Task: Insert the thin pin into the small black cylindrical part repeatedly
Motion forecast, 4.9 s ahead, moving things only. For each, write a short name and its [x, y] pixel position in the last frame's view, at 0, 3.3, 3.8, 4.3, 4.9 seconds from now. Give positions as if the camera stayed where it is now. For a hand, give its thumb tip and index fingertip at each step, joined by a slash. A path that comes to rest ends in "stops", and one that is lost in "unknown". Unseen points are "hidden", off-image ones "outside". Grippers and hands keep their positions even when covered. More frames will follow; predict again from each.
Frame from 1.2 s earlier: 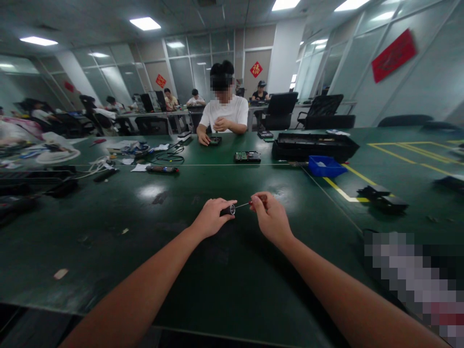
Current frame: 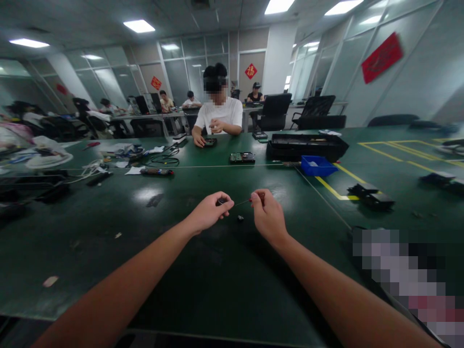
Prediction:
thin pin-like screwdriver with red handle: [248, 201] [243, 207] [242, 207] [243, 207] [238, 210]
black cylindrical connector shell: hidden [49, 219] [136, 195] [206, 204] [214, 208]
left hand: [235, 203]/[233, 205] [54, 214]/[52, 207] [138, 189]/[140, 179] [208, 202]/[215, 191] [217, 213]/[222, 201]
right hand: [254, 194]/[251, 197] [247, 198]/[245, 202] [247, 198]/[245, 202] [247, 198]/[245, 202] [240, 201]/[240, 206]

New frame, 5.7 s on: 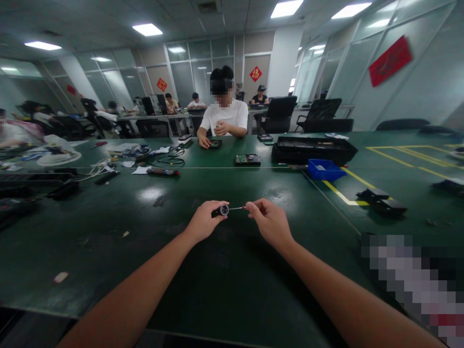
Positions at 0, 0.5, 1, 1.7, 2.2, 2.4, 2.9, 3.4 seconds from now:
black cylindrical connector shell: [221, 211] [222, 212] [222, 213] [224, 210] [225, 211] [226, 212] [229, 215] [213, 199]
left hand: [225, 216]/[230, 204] [225, 217]/[230, 205] [226, 218]/[231, 206] [228, 216]/[233, 203] [229, 218]/[234, 205] [230, 218]/[235, 202] [231, 221]/[237, 208] [221, 201]/[218, 192]
right hand: [248, 203]/[248, 211] [244, 209]/[246, 213] [246, 208]/[242, 208] [255, 197]/[251, 201] [257, 197]/[254, 201] [253, 199]/[251, 202] [249, 205]/[247, 206] [255, 201]/[253, 204]

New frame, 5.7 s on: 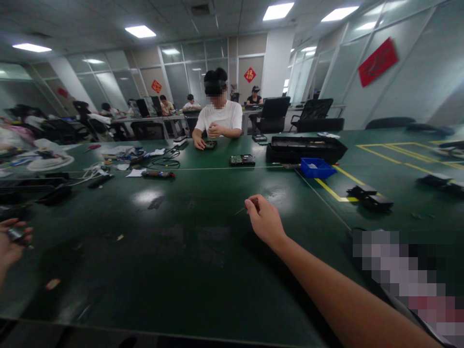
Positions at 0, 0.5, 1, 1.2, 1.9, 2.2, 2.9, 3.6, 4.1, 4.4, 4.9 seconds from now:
thin pin-like screwdriver with red handle: [244, 208] [243, 208] [243, 208] [243, 208] [243, 208] [240, 209] [239, 206] [237, 208] [237, 212] stops
black cylindrical connector shell: hidden hidden [46, 218] [78, 203] [204, 202] [220, 213] stops
right hand: [247, 201]/[245, 204] [247, 200]/[246, 204] [246, 200]/[245, 204] [247, 201]/[245, 205] [246, 201]/[245, 205] [243, 204]/[241, 206] [245, 202]/[242, 201] [242, 201]/[246, 212] [239, 204]/[249, 221] [238, 206]/[249, 220] [237, 208]/[245, 217]

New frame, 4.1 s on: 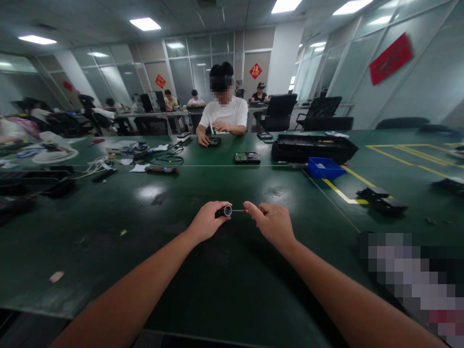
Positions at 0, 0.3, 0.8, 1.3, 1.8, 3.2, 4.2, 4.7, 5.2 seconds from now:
thin pin-like screwdriver with red handle: [243, 211] [241, 210] [240, 210] [240, 210] [243, 209] [253, 204] [246, 205] [246, 203] [253, 204]
right hand: [246, 203]/[255, 221] [244, 205]/[255, 220] [244, 207]/[251, 217] [243, 210]/[246, 212] [251, 201]/[244, 208] [265, 193]/[261, 199] [249, 199]/[251, 208] [254, 198]/[253, 199] [264, 193]/[261, 197]

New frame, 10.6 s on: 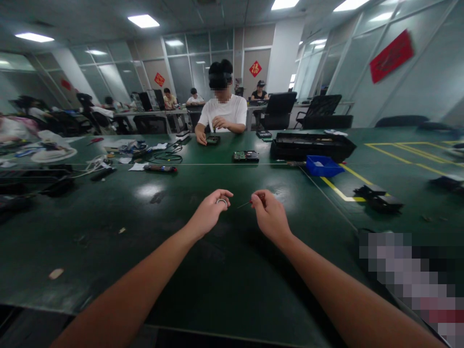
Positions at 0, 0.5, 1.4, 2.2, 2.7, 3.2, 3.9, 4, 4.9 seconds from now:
black cylindrical connector shell: [221, 201] [220, 209] [222, 208] [221, 208] [221, 207] [220, 204] [224, 211] stops
left hand: [225, 207]/[231, 197] [223, 215]/[229, 204] [226, 214]/[230, 202] [225, 214]/[229, 202] [225, 214]/[228, 202] [225, 209]/[228, 197] [227, 219]/[233, 207] stops
right hand: [254, 196]/[251, 199] [247, 199]/[246, 204] [247, 196]/[254, 216] [245, 203]/[241, 199] [247, 201]/[242, 204] [251, 193]/[246, 199] [251, 194]/[249, 202] [250, 195]/[249, 203] [247, 199]/[248, 206]

